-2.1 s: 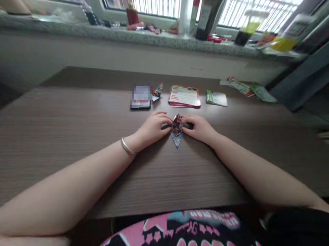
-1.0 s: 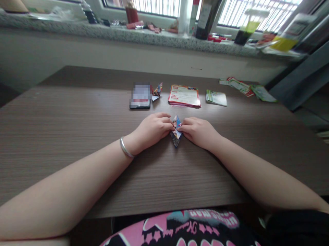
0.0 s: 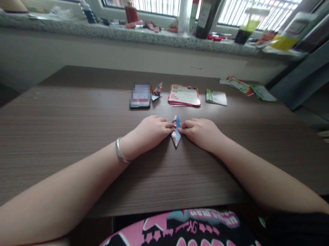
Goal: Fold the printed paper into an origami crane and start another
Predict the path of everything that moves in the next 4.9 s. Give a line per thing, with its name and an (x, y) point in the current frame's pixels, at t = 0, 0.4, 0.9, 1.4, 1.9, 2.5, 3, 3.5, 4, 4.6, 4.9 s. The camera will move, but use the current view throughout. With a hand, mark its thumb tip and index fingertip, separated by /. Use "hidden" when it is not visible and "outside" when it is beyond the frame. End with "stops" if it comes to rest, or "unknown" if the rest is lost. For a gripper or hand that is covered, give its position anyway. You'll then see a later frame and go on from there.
left hand: (168, 132)/(173, 131) (166, 133)/(174, 132) (172, 135)/(177, 134) (174, 137)/(182, 131) (173, 137)/(179, 128) (173, 135)/(184, 130) (174, 136)/(178, 131) (167, 132)/(162, 133) (173, 132)/(174, 132) (174, 132)/(171, 134) (174, 133)/(171, 135)
right hand: (184, 133)/(179, 133) (187, 134)/(184, 135) (182, 136)/(178, 123) (185, 130)/(179, 125) (190, 128)/(189, 129) (197, 122)/(198, 124) (180, 130)/(177, 129) (180, 131)/(179, 132) (180, 132)/(179, 132) (180, 132)/(178, 133) (179, 134)/(178, 134)

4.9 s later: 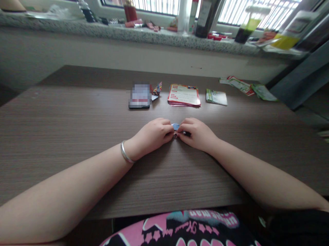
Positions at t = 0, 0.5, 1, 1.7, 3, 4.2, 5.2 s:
left hand: (174, 134)/(171, 135) (173, 133)/(170, 134) (171, 135)/(174, 134) (169, 136)/(173, 135) (169, 137)/(172, 137) (165, 136)/(165, 139) (169, 136)/(171, 134)
right hand: (179, 135)/(178, 135) (179, 131)/(184, 135) (179, 131)/(185, 134) (178, 131)/(185, 134) (182, 135)/(178, 137) (189, 135)/(186, 137) (188, 131)/(184, 130)

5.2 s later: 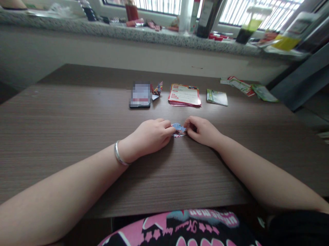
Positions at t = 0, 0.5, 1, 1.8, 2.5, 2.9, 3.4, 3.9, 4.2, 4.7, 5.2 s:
left hand: (170, 135)/(171, 134) (173, 136)/(173, 135) (175, 136)/(172, 131) (176, 136)/(177, 131) (176, 136)/(170, 134) (173, 134)/(170, 135) (174, 135)/(172, 135) (175, 134)/(170, 135) (175, 135)/(169, 136) (173, 136)/(172, 134) (172, 137)/(176, 135)
right hand: (188, 130)/(185, 129) (186, 129)/(182, 125) (184, 134)/(183, 135) (179, 136)/(177, 130) (179, 136)/(181, 133) (179, 137)/(179, 135) (179, 136)/(180, 137) (179, 136)/(178, 134) (178, 136)/(179, 136) (181, 132)/(183, 135) (181, 130)/(186, 134)

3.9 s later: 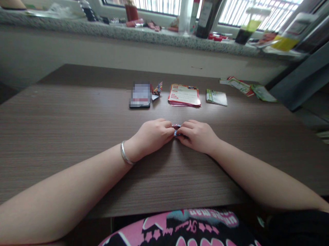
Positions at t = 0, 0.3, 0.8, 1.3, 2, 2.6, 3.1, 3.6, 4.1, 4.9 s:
left hand: (175, 135)/(170, 135) (175, 135)/(169, 136) (173, 136)/(172, 134) (172, 137)/(176, 135) (173, 137)/(176, 135) (171, 136)/(175, 136) (169, 137)/(174, 137) (165, 137)/(169, 140) (164, 135)/(167, 139) (170, 135)/(166, 136)
right hand: (179, 136)/(178, 134) (178, 136)/(178, 136) (180, 132)/(183, 135) (181, 130)/(186, 134) (182, 131)/(187, 134) (182, 131)/(187, 133) (184, 132)/(189, 132) (182, 135)/(176, 137) (187, 134)/(183, 138) (185, 136)/(186, 136)

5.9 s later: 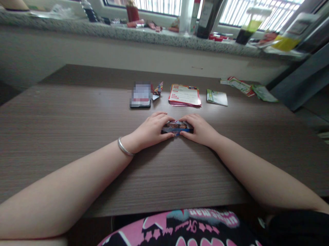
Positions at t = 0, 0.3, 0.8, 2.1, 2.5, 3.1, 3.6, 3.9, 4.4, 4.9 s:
left hand: (174, 135)/(174, 122) (173, 132)/(176, 121) (171, 131)/(172, 126) (174, 136)/(174, 135) (172, 135)/(172, 135) (169, 132)/(171, 133) (174, 134)/(171, 132) (173, 133)/(168, 133) (173, 132)/(167, 134) (170, 134)/(173, 132)
right hand: (181, 133)/(178, 124) (182, 131)/(182, 126) (182, 128)/(181, 128) (182, 136)/(180, 136) (185, 136)/(184, 137) (182, 134)/(180, 134) (179, 134)/(178, 133) (177, 134)/(178, 134) (177, 133)/(178, 134) (178, 130)/(183, 133)

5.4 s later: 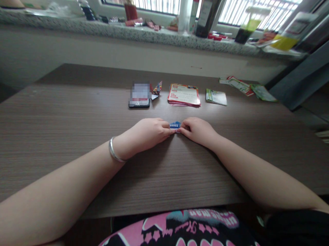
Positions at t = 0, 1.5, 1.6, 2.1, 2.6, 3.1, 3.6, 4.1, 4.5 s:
folded blue printed paper: (175, 126) (176, 126) (176, 126) (177, 126) (177, 126) (177, 126) (180, 126) (178, 133) (175, 134)
left hand: (171, 134)/(176, 133) (169, 133)/(170, 133) (168, 134)/(170, 134) (169, 133)/(171, 132) (165, 133)/(166, 134) (169, 135)/(176, 129) (172, 136)/(173, 135) (166, 133)/(174, 133) (170, 130)/(174, 131)
right hand: (179, 129)/(184, 132) (182, 128)/(181, 129) (182, 129)/(179, 131) (185, 131)/(183, 133) (189, 132)/(187, 134) (190, 132)/(187, 135) (189, 125)/(185, 127) (189, 125)/(182, 122) (183, 132)/(178, 132)

